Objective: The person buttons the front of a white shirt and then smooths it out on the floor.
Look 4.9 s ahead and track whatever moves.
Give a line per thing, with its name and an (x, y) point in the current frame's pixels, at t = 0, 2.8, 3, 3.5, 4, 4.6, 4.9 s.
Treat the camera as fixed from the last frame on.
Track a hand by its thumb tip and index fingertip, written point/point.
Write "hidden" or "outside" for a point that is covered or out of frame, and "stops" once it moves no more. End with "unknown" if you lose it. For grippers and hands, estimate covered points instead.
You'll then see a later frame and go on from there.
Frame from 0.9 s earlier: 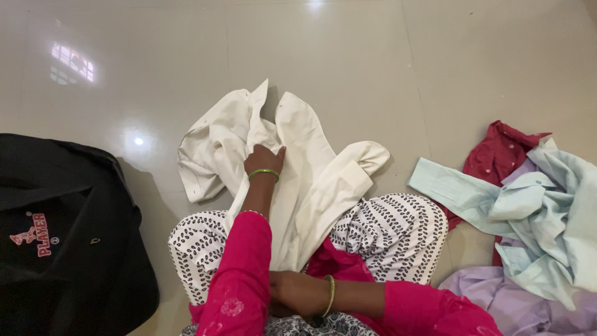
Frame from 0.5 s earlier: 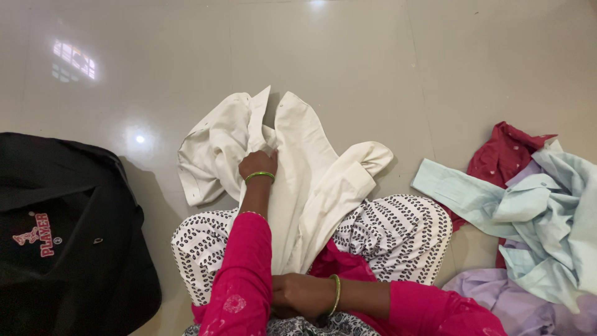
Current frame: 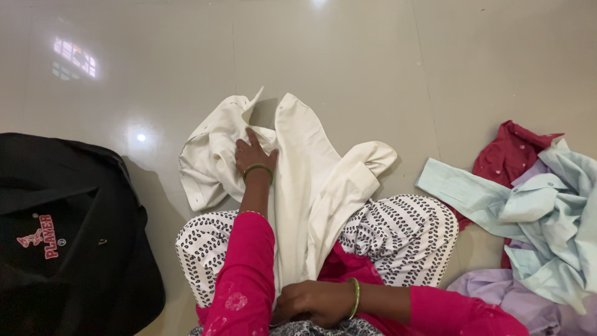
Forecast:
white button-up shirt: (291, 173) (327, 106) (326, 118) (318, 148) (306, 155) (303, 177) (305, 185)
left hand: (276, 151)/(245, 127) (125, 7)/(135, 30) (134, 1)/(155, 31) (256, 61)/(243, 46) (285, 173)/(279, 159) (291, 200)/(290, 200) (294, 219)/(290, 216)
right hand: (300, 320)/(271, 325) (564, 49)/(566, 48) (555, 54)/(555, 52) (413, 67)/(422, 44) (350, 168)/(349, 155) (325, 214)/(320, 205) (318, 239)/(312, 231)

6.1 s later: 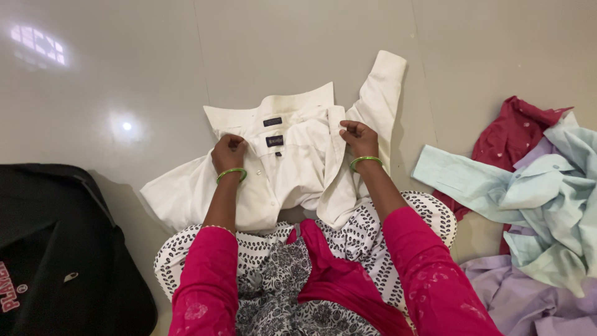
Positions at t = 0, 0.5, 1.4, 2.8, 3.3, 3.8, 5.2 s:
white button-up shirt: (291, 170) (291, 171) (297, 160) stops
left hand: (243, 143)/(240, 141) (247, 142)/(247, 140) (291, 145)/(287, 139) (295, 148)/(293, 146) (296, 149)/(293, 146) (297, 150)/(296, 149) (295, 147)/(290, 146)
right hand: (340, 132)/(342, 123) (342, 131)/(345, 123) (317, 145)/(324, 128) (305, 153)/(309, 134) (308, 153)/(310, 141) (308, 154)/(312, 141) (302, 153)/(302, 149)

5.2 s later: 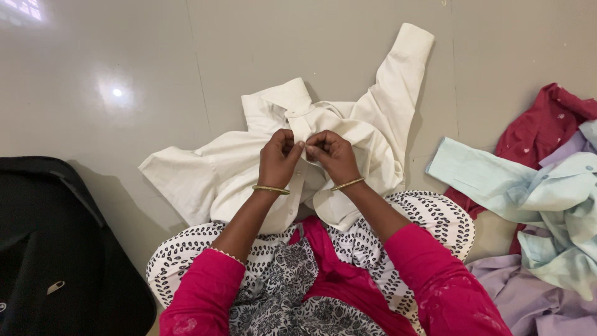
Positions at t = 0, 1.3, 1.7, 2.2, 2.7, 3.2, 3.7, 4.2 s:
left hand: (302, 142)/(296, 141) (292, 170)/(291, 163) (291, 172)/(289, 170) (280, 174)/(281, 171) (289, 175)/(284, 168) (298, 177)/(294, 168) (298, 175)/(294, 168) (295, 172)/(293, 167)
right hand: (310, 147)/(310, 143) (308, 171)/(316, 160) (314, 182)/(319, 167) (315, 169)/(318, 164) (311, 174)/(311, 166) (307, 176)/(304, 167) stops

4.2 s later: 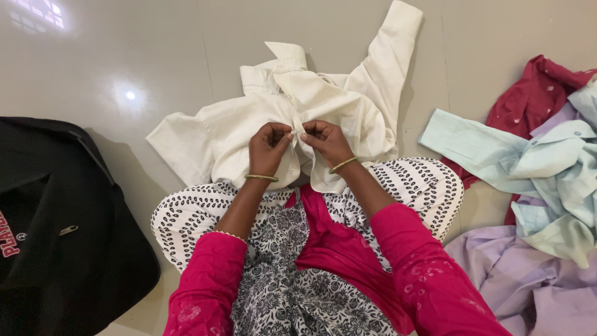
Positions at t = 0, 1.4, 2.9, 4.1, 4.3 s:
left hand: (291, 135)/(288, 130) (296, 136)/(287, 128) (291, 136)/(279, 122) (275, 119)/(270, 94) (276, 120)/(266, 89)
right hand: (303, 136)/(300, 128) (298, 142)/(300, 137) (298, 137)/(300, 132) (302, 139)/(306, 136) (293, 152)/(295, 144)

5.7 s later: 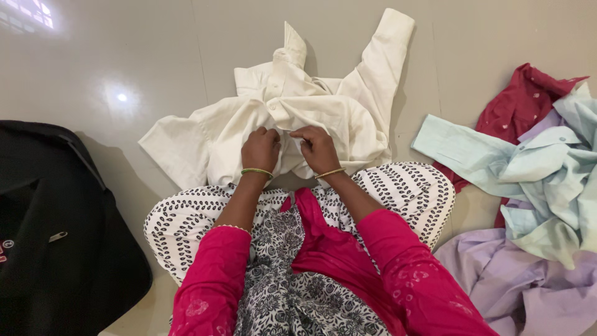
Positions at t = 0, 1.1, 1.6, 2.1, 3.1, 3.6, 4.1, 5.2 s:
left hand: (278, 145)/(277, 141) (278, 141)/(277, 137) (283, 140)/(278, 134) (286, 145)/(284, 140) (287, 135)/(285, 135) (288, 136)/(287, 135) (289, 136)/(287, 135) (289, 138)/(284, 130)
right hand: (304, 144)/(292, 134) (299, 144)/(294, 136) (300, 142)/(297, 130) (302, 136)/(303, 130) (297, 140)/(299, 133) stops

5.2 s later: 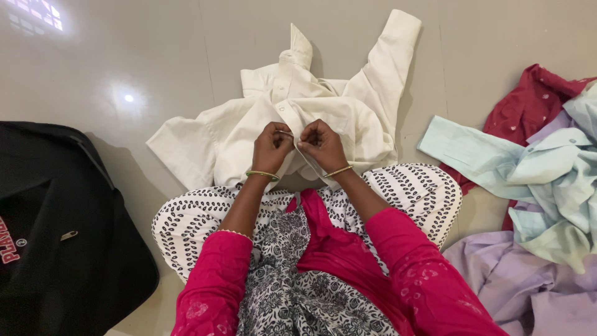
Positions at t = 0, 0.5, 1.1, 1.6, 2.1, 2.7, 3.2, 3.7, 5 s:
white button-up shirt: (293, 117) (293, 117) (294, 116) (294, 116) (295, 119) (293, 113) (291, 106) (285, 107) (295, 87)
left hand: (292, 139)/(288, 131) (297, 141)/(283, 129) (293, 139)/(279, 124) (296, 138)/(281, 123) (291, 132)/(277, 115) (269, 82)/(269, 78) (287, 141)/(283, 117) (267, 147)/(258, 136) outside
right hand: (299, 145)/(305, 136) (298, 147)/(304, 137) (298, 147)/(304, 137) (302, 141)/(307, 133) (309, 137)/(313, 124) (306, 148)/(310, 140) (310, 144)/(313, 122) (320, 139)/(329, 126) unknown

